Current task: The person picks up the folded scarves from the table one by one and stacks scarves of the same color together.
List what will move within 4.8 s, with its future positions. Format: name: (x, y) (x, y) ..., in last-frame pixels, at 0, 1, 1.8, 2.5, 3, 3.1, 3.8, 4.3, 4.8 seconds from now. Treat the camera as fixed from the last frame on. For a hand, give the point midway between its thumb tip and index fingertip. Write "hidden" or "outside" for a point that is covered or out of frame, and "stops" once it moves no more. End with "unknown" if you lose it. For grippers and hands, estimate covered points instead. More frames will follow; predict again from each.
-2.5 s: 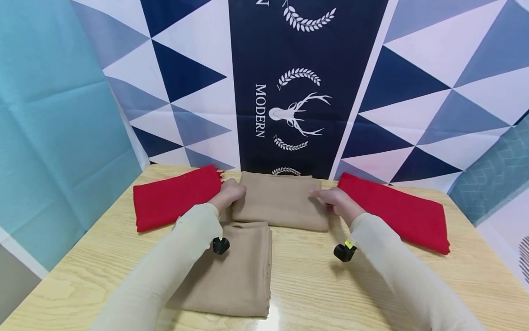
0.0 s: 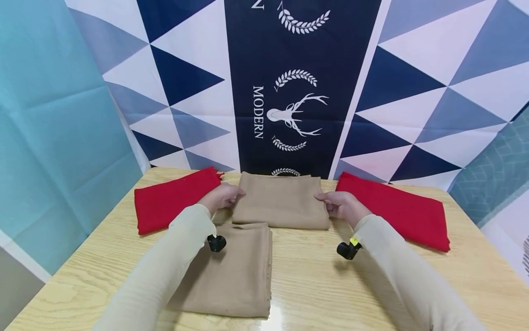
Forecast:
folded beige scarf: (280, 201) (281, 199) (282, 198) (278, 203) (276, 206) (276, 206) (272, 207) stops
left hand: (252, 195) (249, 187) (249, 185) (246, 190) (242, 193) (242, 193) (237, 194) stops

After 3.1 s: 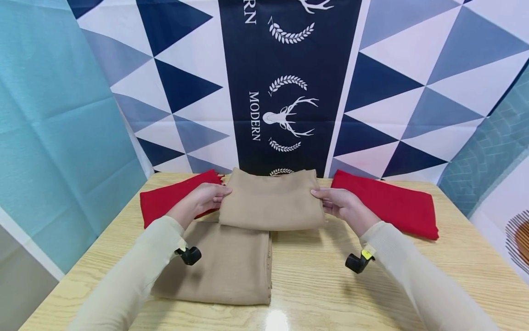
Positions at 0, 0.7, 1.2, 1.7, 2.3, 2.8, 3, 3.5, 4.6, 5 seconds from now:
folded beige scarf: (272, 200) (269, 202) (268, 202) (267, 203) (264, 204) (261, 205) (261, 206) (258, 207) (253, 209) (250, 210)
left hand: (241, 190) (236, 191) (235, 191) (234, 192) (230, 192) (228, 194) (227, 194) (225, 195) (218, 196) (217, 197)
right hand: (319, 191) (316, 191) (316, 191) (317, 192) (314, 193) (312, 194) (311, 196) (307, 197) (302, 199) (301, 200)

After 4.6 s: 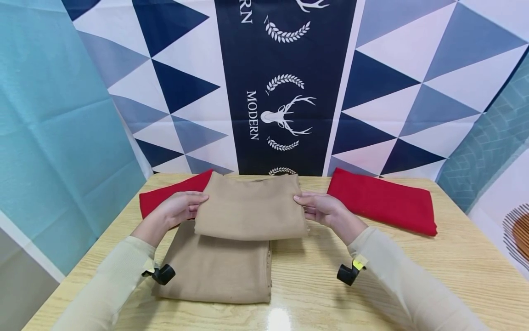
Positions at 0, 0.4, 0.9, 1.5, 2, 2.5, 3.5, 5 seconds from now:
folded beige scarf: (251, 208) (249, 209) (247, 211) (246, 212) (243, 213) (240, 213) (236, 214) (230, 219)
left hand: (217, 196) (216, 196) (214, 198) (212, 198) (209, 199) (207, 199) (202, 199) (196, 203)
right hand: (300, 197) (299, 198) (299, 200) (299, 201) (296, 202) (292, 202) (290, 204) (284, 209)

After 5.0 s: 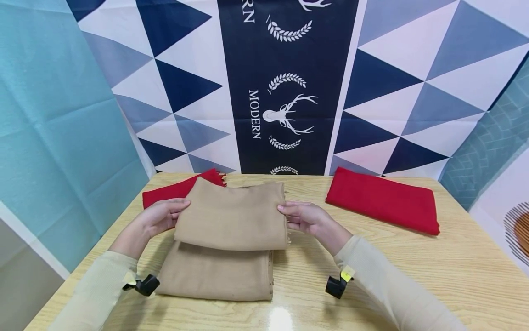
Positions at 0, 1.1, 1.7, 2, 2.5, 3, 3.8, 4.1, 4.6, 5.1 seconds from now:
folded beige scarf: (232, 217) (230, 220) (228, 220) (227, 220) (225, 223) (224, 224) (223, 229) (221, 230) (219, 233) (218, 234)
left hand: (198, 201) (196, 204) (194, 205) (192, 206) (189, 207) (189, 209) (186, 214) (185, 216) (183, 218) (182, 221)
right hand: (286, 207) (285, 210) (283, 210) (282, 210) (279, 212) (279, 215) (278, 218) (277, 220) (275, 222) (274, 223)

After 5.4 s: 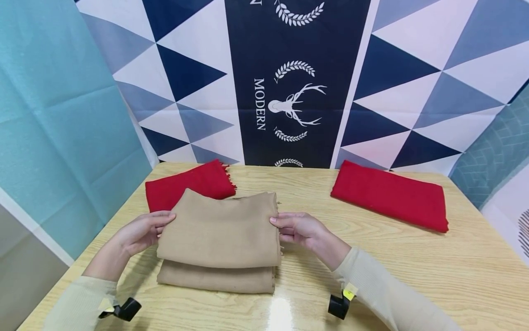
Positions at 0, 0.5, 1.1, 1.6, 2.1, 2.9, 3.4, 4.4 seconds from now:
folded beige scarf: (220, 231) (220, 234) (219, 240) (218, 242) (219, 245) stops
left hand: (183, 216) (182, 218) (181, 225) (181, 228) (182, 235) (180, 229) (179, 234) (182, 238)
right hand: (278, 220) (278, 223) (277, 229) (277, 234) (277, 238) stops

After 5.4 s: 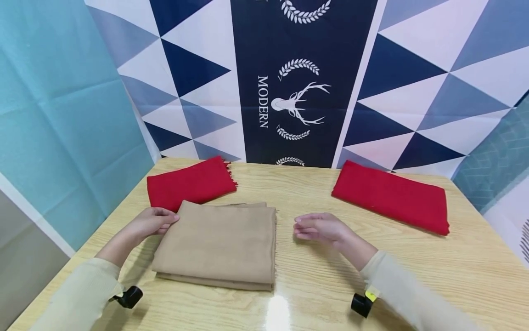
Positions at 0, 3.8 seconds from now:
folded red scarf: (391, 197) (367, 196)
left hand: (185, 218) (279, 172)
right hand: (304, 223) (417, 197)

